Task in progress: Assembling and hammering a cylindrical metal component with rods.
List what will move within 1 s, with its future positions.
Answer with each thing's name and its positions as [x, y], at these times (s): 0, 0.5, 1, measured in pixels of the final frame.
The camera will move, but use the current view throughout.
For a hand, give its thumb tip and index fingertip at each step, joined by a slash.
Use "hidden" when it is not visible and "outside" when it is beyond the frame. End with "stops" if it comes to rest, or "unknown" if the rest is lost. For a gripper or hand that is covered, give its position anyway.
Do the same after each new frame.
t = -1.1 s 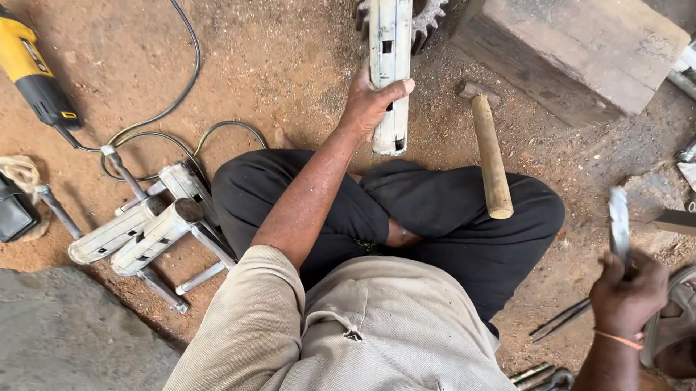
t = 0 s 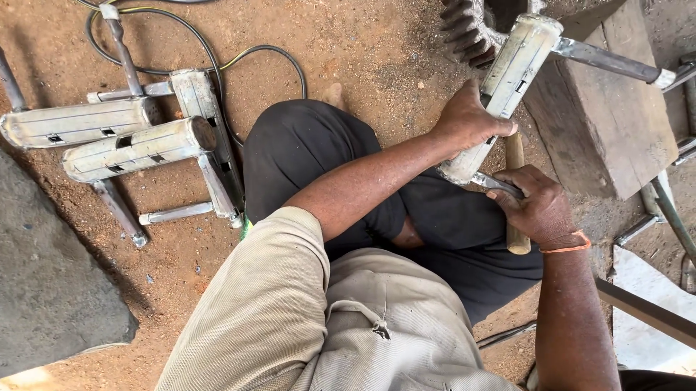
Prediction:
white slotted metal cylinder with side rod: [500, 100] [493, 112] [560, 142]
steel rod with white tip: [515, 193] [514, 201] [582, 241]
left hand: [511, 129]/[489, 95] [509, 138]/[493, 97] [555, 175]/[555, 134]
right hand: [488, 197]/[496, 177] [491, 226]/[494, 226] [532, 222]/[531, 214]

